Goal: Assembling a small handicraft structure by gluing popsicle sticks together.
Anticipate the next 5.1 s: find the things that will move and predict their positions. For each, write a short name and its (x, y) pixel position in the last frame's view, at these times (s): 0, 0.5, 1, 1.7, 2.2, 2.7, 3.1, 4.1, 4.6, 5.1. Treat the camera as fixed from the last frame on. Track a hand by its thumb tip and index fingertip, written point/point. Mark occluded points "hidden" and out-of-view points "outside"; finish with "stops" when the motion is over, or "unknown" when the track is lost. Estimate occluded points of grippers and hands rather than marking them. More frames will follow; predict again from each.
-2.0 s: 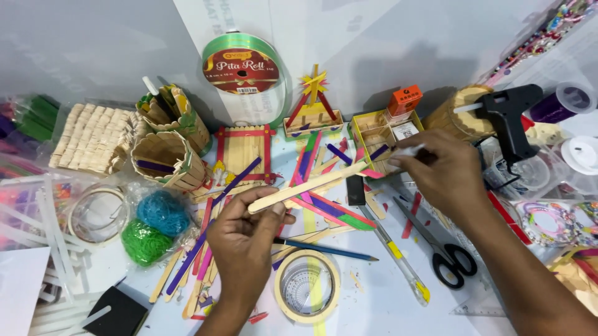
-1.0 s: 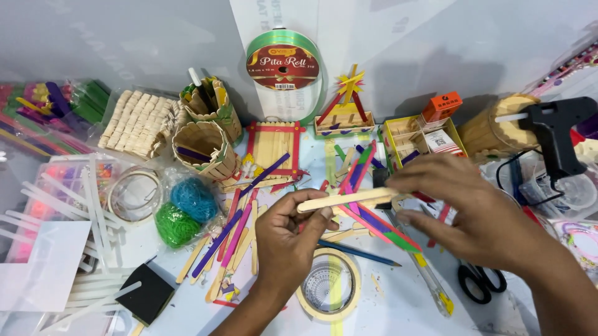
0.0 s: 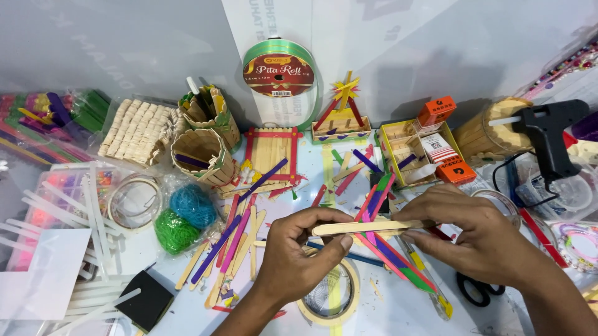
popsicle stick airplane: (374, 227) (380, 230) (376, 226) (360, 232) (360, 233) (324, 216) (318, 225) (356, 268) (358, 270) (360, 273)
clear and yellow utility knife: (420, 264) (420, 264) (420, 264) (420, 264) (420, 264) (420, 264) (419, 263) (398, 253) stops
left hand: (351, 238)/(353, 220) (355, 240)/(348, 225) (348, 234)/(341, 216) (328, 229)/(330, 214) (330, 228)/(333, 214) (294, 200)/(308, 189) (296, 199)/(313, 195) (347, 229)/(371, 223) (350, 232)/(375, 225) (353, 235)/(375, 232)
right hand: (404, 239)/(393, 220) (411, 237)/(408, 219) (402, 242)/(405, 220) (382, 250)/(392, 232) (383, 250)/(393, 234) (420, 229)/(409, 215) (404, 259)/(411, 245) (388, 262)/(381, 233) stops

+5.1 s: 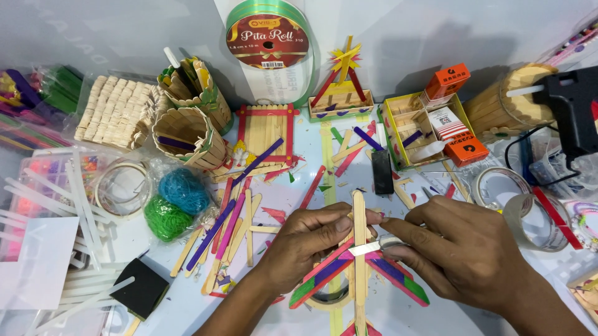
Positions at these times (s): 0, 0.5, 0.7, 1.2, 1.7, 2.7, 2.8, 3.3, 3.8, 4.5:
popsicle stick airplane: (361, 261) (361, 263) (360, 260) (357, 243) (349, 236) (356, 243) (356, 244) (357, 243) (361, 244) (365, 250)
clear and yellow utility knife: (400, 241) (403, 241) (400, 238) (399, 228) (411, 239) (403, 223) (403, 224) (400, 223) (401, 220) (406, 225)
left hand: (352, 221)/(377, 216) (354, 224)/(376, 218) (350, 218)/(375, 219) (370, 250)/(374, 208) (360, 242)/(365, 217) (361, 249)/(369, 225) (361, 250)/(369, 224) (365, 253)/(371, 230) (366, 259)/(362, 255) (371, 262)/(378, 230)
right hand: (387, 250)/(385, 222) (388, 253)/(388, 221) (385, 248)/(385, 220) (389, 238)/(385, 210) (411, 246)/(387, 217) (413, 223)/(384, 207) (413, 227)/(384, 209) (411, 224)/(381, 208) (407, 223)/(381, 205) (415, 225)/(386, 209)

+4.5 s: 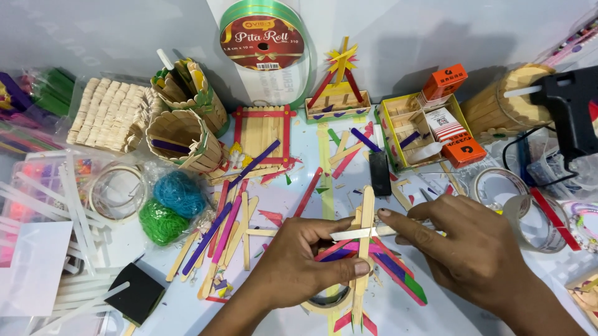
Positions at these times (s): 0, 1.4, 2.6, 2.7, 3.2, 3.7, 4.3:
popsicle stick airplane: (363, 254) (368, 260) (369, 262) stops
clear and yellow utility knife: (404, 229) (408, 235) (410, 238) (411, 237) (415, 236) stops
left hand: (369, 266)/(375, 233) (373, 274)/(374, 228) (374, 275)/(374, 229) (374, 276)/(374, 229) stops
right hand: (413, 229)/(384, 213) (417, 235)/(390, 219) (410, 239)/(392, 220) (410, 239)/(391, 222) (415, 239)/(398, 222) (413, 243)/(393, 225) (415, 244)/(395, 226)

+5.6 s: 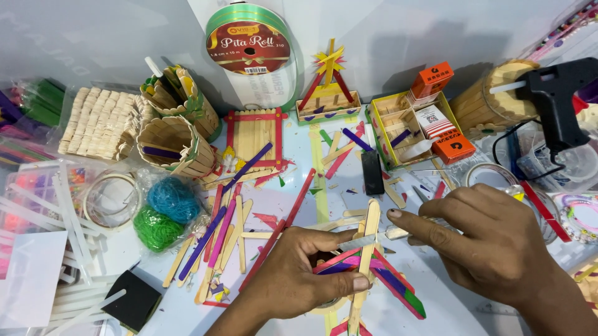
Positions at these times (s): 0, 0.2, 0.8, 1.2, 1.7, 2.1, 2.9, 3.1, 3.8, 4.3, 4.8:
popsicle stick airplane: (363, 266) (364, 267) (365, 269) (366, 272) (347, 257) (337, 261) (343, 267) (341, 266) (354, 252) (360, 251) (362, 254)
clear and yellow utility knife: (414, 227) (420, 224) (430, 216) (446, 208) (442, 200) (434, 213) (401, 268) (422, 233) (439, 204) (403, 227) (403, 229)
left hand: (370, 281)/(367, 272) (371, 280)/(351, 283) (372, 284)/(377, 261) (372, 286)/(382, 246) (347, 271)/(367, 226) (326, 279)/(364, 236) (340, 277)/(363, 242) (338, 272)/(363, 241) (361, 264)/(361, 212) (369, 265)/(345, 206) (372, 268)/(351, 209)
right hand: (414, 227)/(394, 211) (425, 222)/(399, 209) (443, 215)/(408, 202) (470, 203)/(429, 189) (447, 210)/(432, 182) (423, 224)/(406, 191) (396, 267)/(352, 249) (410, 238)/(379, 210) (430, 207)/(399, 183) (387, 240)/(380, 214) (386, 244)/(378, 215)

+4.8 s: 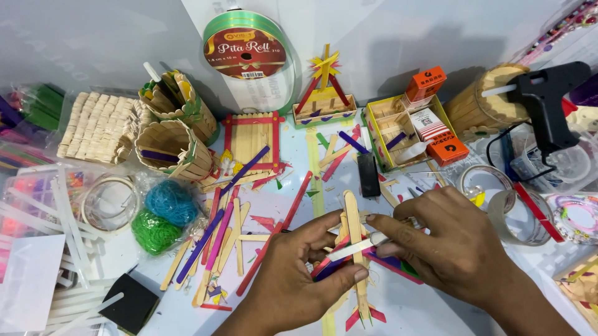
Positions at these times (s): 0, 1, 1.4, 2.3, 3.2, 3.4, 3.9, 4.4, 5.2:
popsicle stick airplane: (358, 257) (359, 260) (361, 264) (365, 267) (364, 269) (366, 271) (368, 274) stops
clear and yellow utility knife: (397, 231) (403, 228) (398, 235) (408, 228) (404, 236) (409, 234) (411, 235) (416, 228) (417, 232)
left hand: (367, 270)/(347, 211) (369, 272)/(355, 212) (369, 275)/(356, 214) (375, 281)/(368, 218) (375, 281)/(369, 220) (374, 283)/(364, 225) (377, 287)/(373, 227) (378, 287)/(380, 236) (377, 290)/(373, 236)
right hand: (381, 246)/(372, 218) (386, 242)/(380, 217) (381, 248)/(373, 223) (393, 241)/(386, 216) (388, 252)/(381, 224) (393, 245)/(385, 219) (395, 247)/(387, 221) (399, 242)/(392, 218) (399, 247)/(392, 221)

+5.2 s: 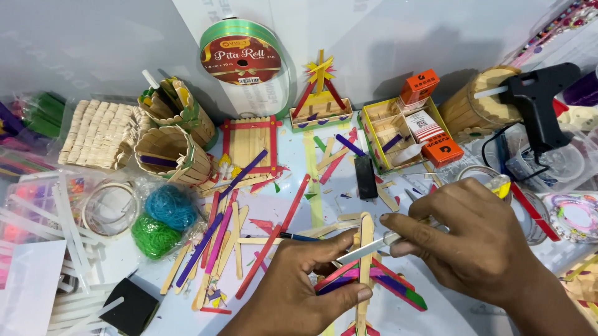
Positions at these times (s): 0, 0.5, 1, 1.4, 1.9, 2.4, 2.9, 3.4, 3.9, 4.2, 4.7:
clear and yellow utility knife: (411, 230) (421, 219) (417, 224) (424, 218) (425, 225) (427, 221) (459, 192) (426, 227) (422, 226) (424, 223) (421, 216)
left hand: (372, 288)/(369, 235) (377, 284)/(380, 233) (378, 285)/(379, 274) (380, 289)/(388, 247) (383, 290)/(393, 254) (381, 292)/(377, 285) (368, 302)/(385, 249) (381, 291)/(391, 233) (376, 287)/(381, 236) (374, 283)/(373, 233) (354, 300)/(383, 255)
right hand: (394, 245)/(386, 219) (402, 232)/(394, 207) (399, 237)/(391, 213) (408, 230)/(400, 207) (407, 242)/(400, 214) (409, 236)/(401, 210) (455, 200)/(443, 174) (383, 242)/(379, 227) (381, 238)/(375, 231) (381, 231)/(376, 229) (385, 228)/(371, 212)

